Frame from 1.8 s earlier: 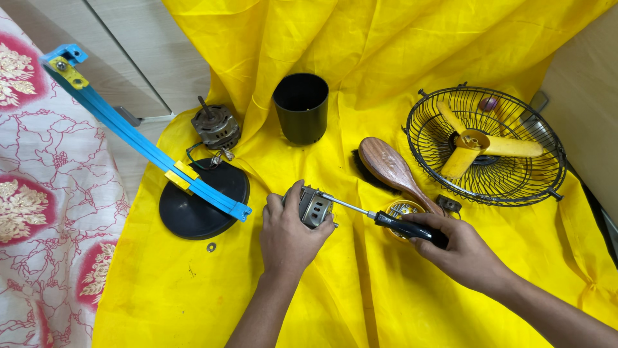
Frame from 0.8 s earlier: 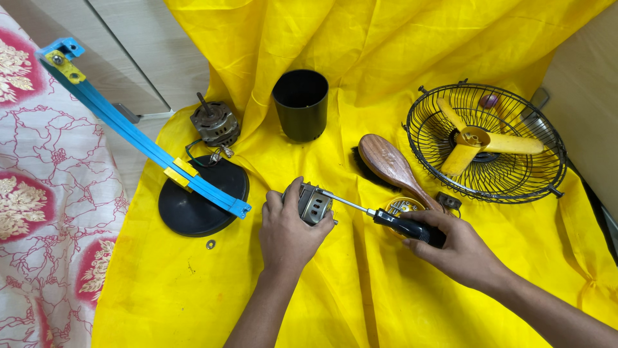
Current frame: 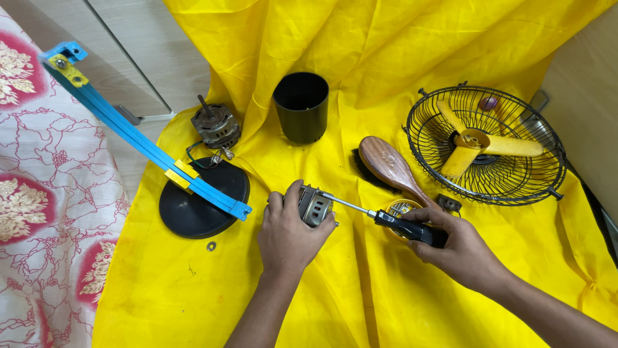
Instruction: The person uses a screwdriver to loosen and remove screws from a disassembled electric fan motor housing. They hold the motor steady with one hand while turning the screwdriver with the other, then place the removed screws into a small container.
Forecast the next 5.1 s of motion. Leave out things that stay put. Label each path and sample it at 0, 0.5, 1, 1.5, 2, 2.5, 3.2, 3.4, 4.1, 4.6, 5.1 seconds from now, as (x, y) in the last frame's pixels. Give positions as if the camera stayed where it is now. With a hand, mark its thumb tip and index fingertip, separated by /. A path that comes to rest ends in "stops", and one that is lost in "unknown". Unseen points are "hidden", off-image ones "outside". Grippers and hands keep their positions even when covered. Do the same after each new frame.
left hand: (330, 219)/(298, 183) (298, 187)/(297, 185) (299, 186)/(294, 186) (299, 184)/(287, 182) (303, 180)/(288, 185) (307, 176)/(292, 196) (300, 181)/(293, 190) (302, 177)/(291, 186) (297, 184)/(295, 185) (306, 183)/(301, 187) (316, 189)/(312, 191)
right hand: (411, 246)/(405, 222) (413, 241)/(407, 217) (414, 243)/(407, 218) (415, 238)/(407, 212) (415, 241)/(408, 217) (414, 243)/(406, 218) (410, 243)/(407, 220) (405, 246)/(407, 222) (412, 244)/(405, 218) (416, 247)/(408, 220) (430, 246)/(420, 221)

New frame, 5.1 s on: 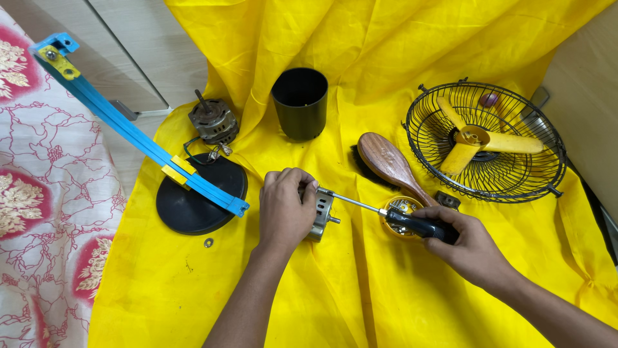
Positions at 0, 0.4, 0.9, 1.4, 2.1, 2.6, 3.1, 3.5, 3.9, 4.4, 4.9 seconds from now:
black-handled screwdriver: (395, 217) (396, 217) (399, 220) (402, 222) (403, 223) (424, 207) (439, 184) (441, 186) (444, 184) (459, 177) (448, 179)
long metal screw: (323, 190) (329, 192) hidden hidden hidden hidden hidden hidden (415, 215) (418, 212) (413, 217)
left hand: (314, 186)/(310, 187) (328, 190)/(323, 190) (331, 189)/(331, 193) (335, 190)/(340, 187) (337, 193)/(348, 184) (378, 177)/(378, 170) (410, 204)/(406, 204) (412, 201)/(414, 202) (409, 199)/(409, 203) (411, 212)/(409, 206) (406, 211)/(412, 208)
right hand: (427, 243)/(417, 218) (429, 245)/(418, 218) (432, 246)/(420, 221) (435, 247)/(423, 225) (437, 251)/(424, 227) (429, 225)/(431, 231) (421, 220)/(426, 207) (424, 224)/(427, 210) (428, 222)/(432, 208) (436, 212)/(442, 201) (427, 223)/(432, 204)

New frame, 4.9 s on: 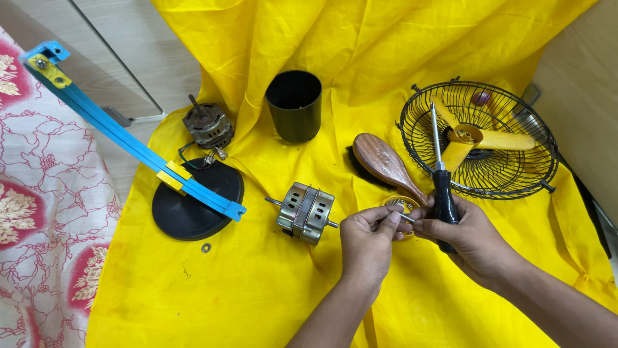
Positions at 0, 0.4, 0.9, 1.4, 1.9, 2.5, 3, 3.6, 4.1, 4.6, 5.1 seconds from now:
left hand: (400, 213)/(406, 210) (398, 213)/(402, 208) (402, 218)/(403, 207) (400, 220)/(399, 211) (402, 223)/(399, 211) (402, 224)/(398, 213) (400, 221)/(397, 216) (402, 221)/(403, 216) (404, 219)/(404, 211) (403, 231)/(405, 206) (405, 229)/(400, 208)

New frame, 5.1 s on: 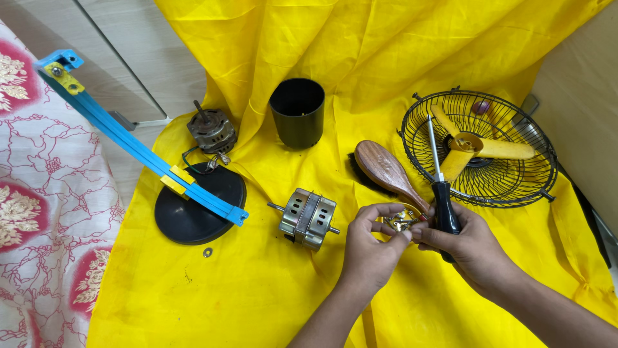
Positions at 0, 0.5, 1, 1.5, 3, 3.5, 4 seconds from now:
left hand: (407, 235)/(402, 214) (403, 231)/(396, 217) (406, 224)/(405, 220) (406, 216)/(406, 213) (404, 221)/(403, 215) stops

